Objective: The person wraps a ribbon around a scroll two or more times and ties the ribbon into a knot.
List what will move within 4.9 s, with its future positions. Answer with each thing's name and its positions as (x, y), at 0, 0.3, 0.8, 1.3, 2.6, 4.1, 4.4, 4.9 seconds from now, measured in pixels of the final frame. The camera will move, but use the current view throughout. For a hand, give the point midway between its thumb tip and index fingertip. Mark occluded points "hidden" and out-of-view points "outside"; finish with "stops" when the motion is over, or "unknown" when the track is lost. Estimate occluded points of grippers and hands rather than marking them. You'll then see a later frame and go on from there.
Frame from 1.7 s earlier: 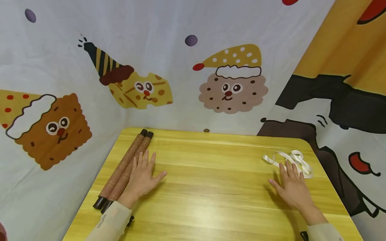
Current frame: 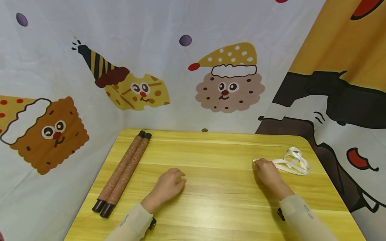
white ribbon: (292, 163) (289, 165) (279, 166) (273, 176) (236, 183) (233, 182) (234, 182) (234, 178)
left hand: (186, 179) (191, 178) (202, 181) (216, 181) (211, 182) (207, 183) (195, 177) (176, 174)
right hand: (257, 165) (248, 168) (236, 173) (230, 178) (237, 185) (240, 182) (246, 182) (256, 183)

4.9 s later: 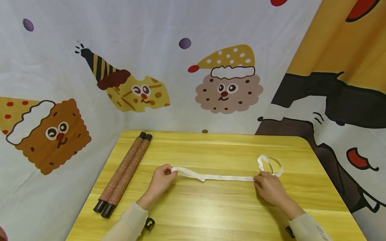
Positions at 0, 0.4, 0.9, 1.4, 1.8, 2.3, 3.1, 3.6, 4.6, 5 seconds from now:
left hand: (176, 175) (167, 172) (161, 171) (159, 172) (156, 175) (151, 177) (146, 175) (143, 176) (138, 159) (135, 158)
right hand: (256, 183) (262, 184) (267, 185) (269, 185) (274, 185) (281, 186) (288, 189) stops

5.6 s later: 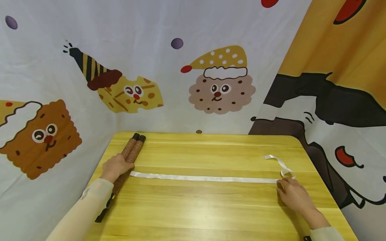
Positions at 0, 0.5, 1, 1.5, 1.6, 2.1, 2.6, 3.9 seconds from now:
brown rolled scroll: (119, 176) (119, 176) (119, 175) (121, 171) (122, 171) (130, 171) (143, 172) (185, 183)
left hand: (128, 166) (128, 167) (126, 167) (126, 162) (126, 161) (134, 159) (147, 156) (188, 169)

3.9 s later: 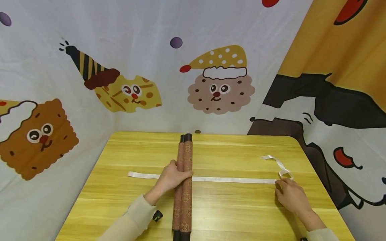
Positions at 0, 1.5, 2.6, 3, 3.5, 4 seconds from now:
brown rolled scroll: (184, 184) (205, 189) stops
left hand: (187, 169) (205, 173) (210, 173) (210, 173) (205, 172) (192, 178)

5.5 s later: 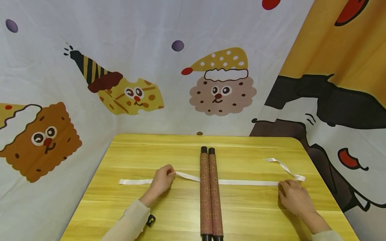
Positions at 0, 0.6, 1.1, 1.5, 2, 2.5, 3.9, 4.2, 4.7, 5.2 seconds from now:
left hand: (175, 175) (159, 170) (151, 172) (149, 172) (171, 171) (186, 176) (177, 179) (178, 178) (188, 180) (188, 187)
right hand: (281, 190) (282, 189) (282, 189) (282, 189) (282, 189) (282, 189) (273, 186) (261, 185) (251, 187) (249, 186)

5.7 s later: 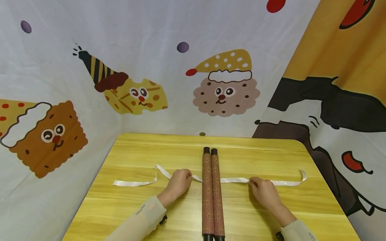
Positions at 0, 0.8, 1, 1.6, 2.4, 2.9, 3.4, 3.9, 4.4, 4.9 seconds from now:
white ribbon: (223, 180) (223, 180) (223, 180) (223, 177) (214, 166) (214, 165) (212, 165) (214, 166) (214, 167) (215, 169)
left hand: (193, 178) (207, 172) (211, 174) (217, 171) (221, 170) (218, 169) (216, 169) (217, 172) (218, 173) (219, 175)
right hand: (251, 183) (242, 171) (240, 170) (230, 165) (222, 161) (221, 167) (217, 167) (216, 170) (216, 175) (221, 176)

